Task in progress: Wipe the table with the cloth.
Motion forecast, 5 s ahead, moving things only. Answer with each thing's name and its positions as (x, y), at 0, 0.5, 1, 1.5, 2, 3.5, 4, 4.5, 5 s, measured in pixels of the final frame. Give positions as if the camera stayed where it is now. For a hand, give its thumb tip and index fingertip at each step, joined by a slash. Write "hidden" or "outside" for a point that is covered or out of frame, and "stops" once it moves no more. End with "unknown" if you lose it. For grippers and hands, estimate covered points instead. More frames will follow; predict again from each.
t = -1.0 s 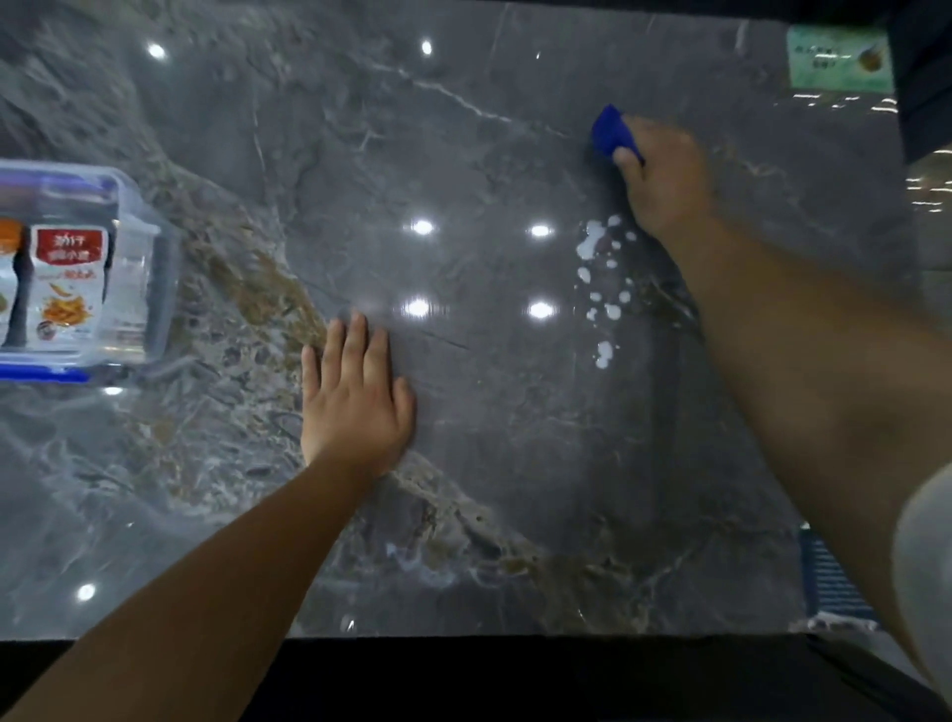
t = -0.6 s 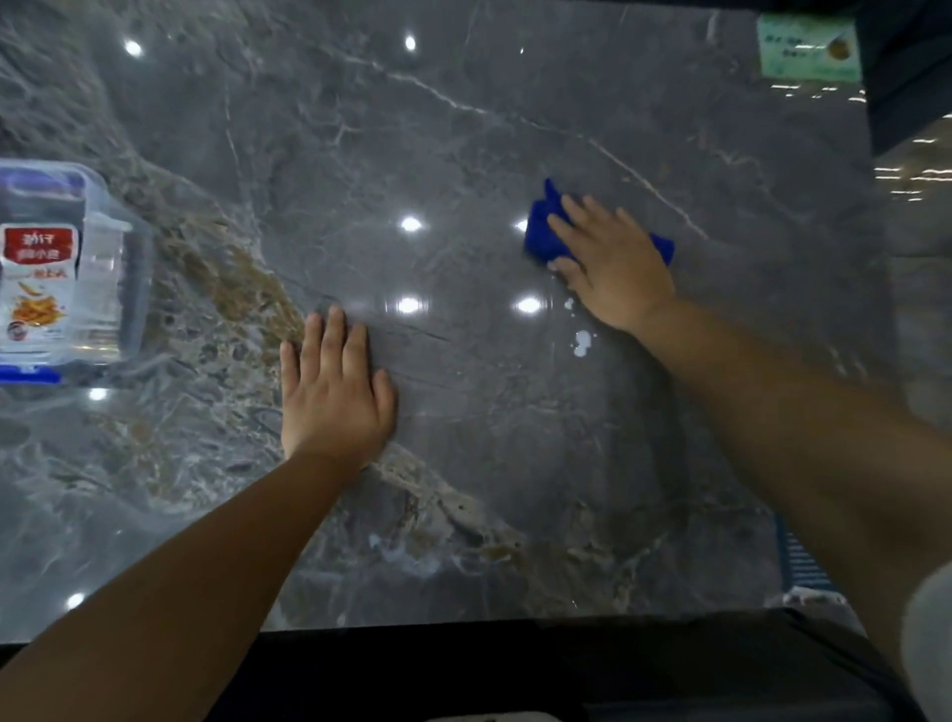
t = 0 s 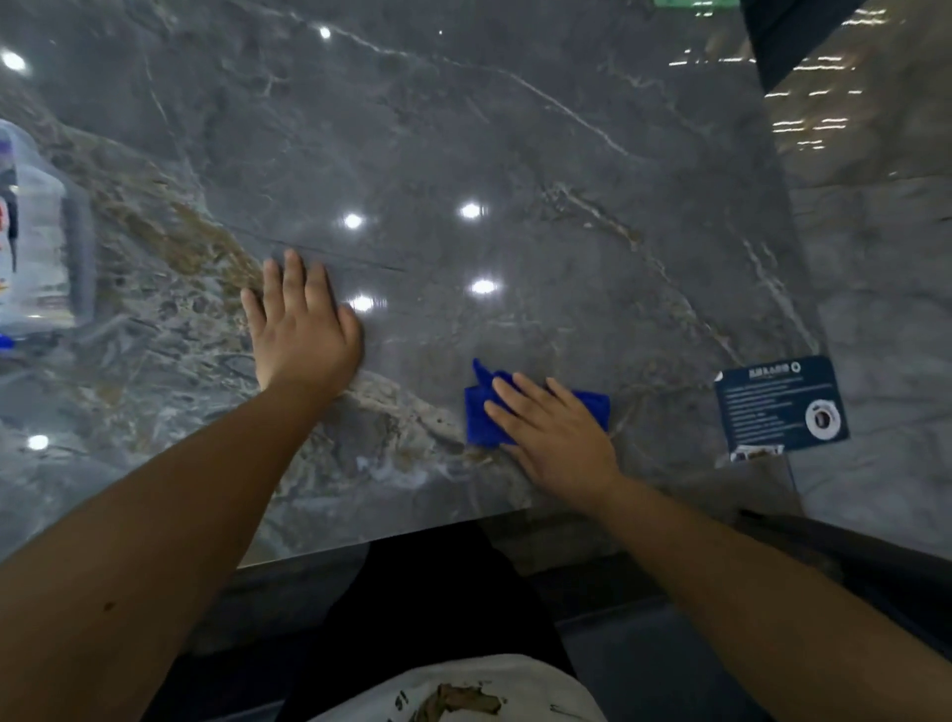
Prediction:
blue cloth: (528, 412) (568, 364) (737, 213) (681, 321) (498, 431) (86, 517) (39, 545) (539, 470) (243, 490)
left hand: (342, 303)/(308, 266) (347, 303)/(310, 264) (345, 305)/(310, 266) (344, 307)/(309, 265) (283, 342)/(276, 305) outside outside outside outside
right hand: (508, 441)/(493, 400) (578, 358)/(564, 364) (746, 217)/(737, 219) (654, 323)/(676, 293) (468, 446)/(485, 405) (66, 554)/(78, 497) (28, 584)/(29, 525) (528, 483)/(564, 452) (215, 505)/(229, 452)

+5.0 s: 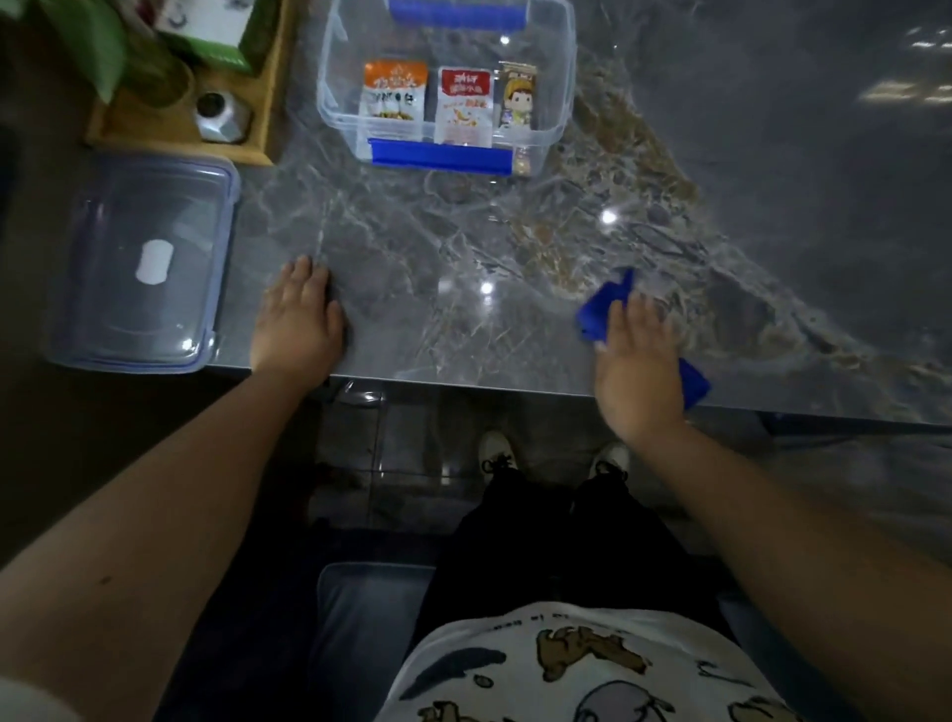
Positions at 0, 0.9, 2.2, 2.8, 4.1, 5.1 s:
blue cloth: (631, 336) (425, 417) outside outside outside outside
left hand: (332, 301)/(318, 265) (340, 290)/(345, 280) outside outside outside (703, 351)/(687, 335)
right hand: (604, 344)/(622, 303) (422, 387)/(414, 393) outside outside outside (859, 352)/(854, 330)

